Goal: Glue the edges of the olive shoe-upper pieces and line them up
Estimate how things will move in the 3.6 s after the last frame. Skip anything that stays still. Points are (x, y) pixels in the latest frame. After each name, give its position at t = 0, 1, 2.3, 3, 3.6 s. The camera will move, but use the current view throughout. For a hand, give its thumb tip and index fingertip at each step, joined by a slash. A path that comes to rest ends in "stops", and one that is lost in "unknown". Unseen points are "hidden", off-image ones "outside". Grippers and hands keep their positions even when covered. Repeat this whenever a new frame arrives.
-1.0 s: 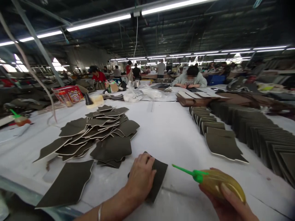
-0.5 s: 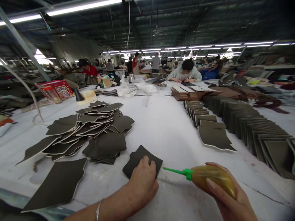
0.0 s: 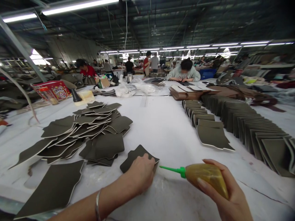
glue bottle with green nozzle: (204, 177) (189, 175) (181, 192) (184, 185) (191, 175)
olive shoe-upper piece: (139, 162) (134, 164) (132, 168) (135, 165) (135, 164)
left hand: (149, 170)/(153, 169) (152, 171)/(158, 162) (150, 170)/(156, 160) stops
right hand: (201, 173)/(205, 163) (183, 170)/(191, 163) (179, 187)/(184, 176) (183, 178)/(188, 169) (186, 173)/(195, 165)

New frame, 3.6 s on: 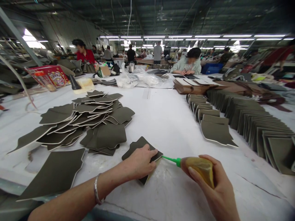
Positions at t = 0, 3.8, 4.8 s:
glue bottle with green nozzle: (196, 169) (244, 188) (247, 189)
olive shoe-upper piece: (142, 157) outside outside
olive shoe-upper piece: (56, 173) (157, 167) (153, 160)
left hand: (154, 162)/(159, 153) (154, 161)/(160, 157) (160, 170)/(162, 159)
right hand: (192, 167)/(200, 159) (250, 182)/(237, 171) (255, 185)/(240, 172)

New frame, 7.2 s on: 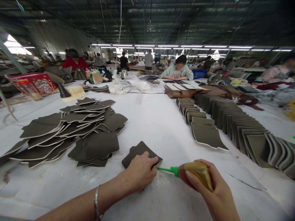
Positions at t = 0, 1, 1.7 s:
glue bottle with green nozzle: (194, 174) (185, 190) (186, 180)
right hand: (191, 168)/(197, 163) (184, 181)/(188, 172) (185, 173)/(189, 165)

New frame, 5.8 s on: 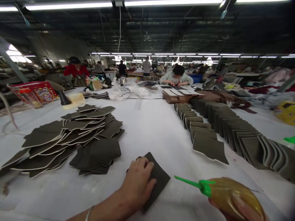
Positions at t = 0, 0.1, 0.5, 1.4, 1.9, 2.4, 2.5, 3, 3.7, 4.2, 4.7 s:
glue bottle with green nozzle: hidden (229, 196) (230, 199) (193, 173) (194, 172) (191, 179) (190, 180) (189, 184) (193, 182) (194, 181) (194, 176)
olive shoe-upper piece: (150, 179) (148, 176) (147, 173) (143, 164) (143, 165) (144, 166) stops
left hand: (150, 180)/(153, 168) (153, 190)/(157, 176) (151, 197)/(157, 182) (154, 168)/(160, 163) (156, 171)/(161, 164) (156, 170)/(160, 163) stops

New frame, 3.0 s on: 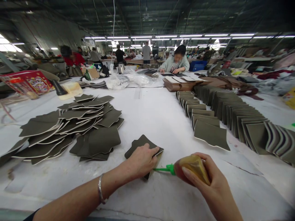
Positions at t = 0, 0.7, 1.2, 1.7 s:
glue bottle with green nozzle: (190, 169) (195, 167) (196, 166) (195, 162)
right hand: (185, 166)/(192, 158) (190, 165)/(199, 157) (190, 163)/(199, 154) (192, 158)/(199, 152)

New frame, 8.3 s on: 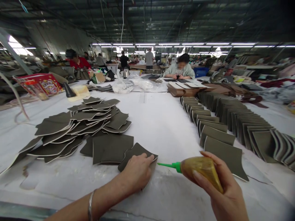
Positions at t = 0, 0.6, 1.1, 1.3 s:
glue bottle with green nozzle: (199, 171) (188, 167) (188, 168) (187, 170)
right hand: (193, 169)/(199, 155) (182, 165)/(189, 153) (183, 166)/(190, 155) (184, 168)/(190, 157)

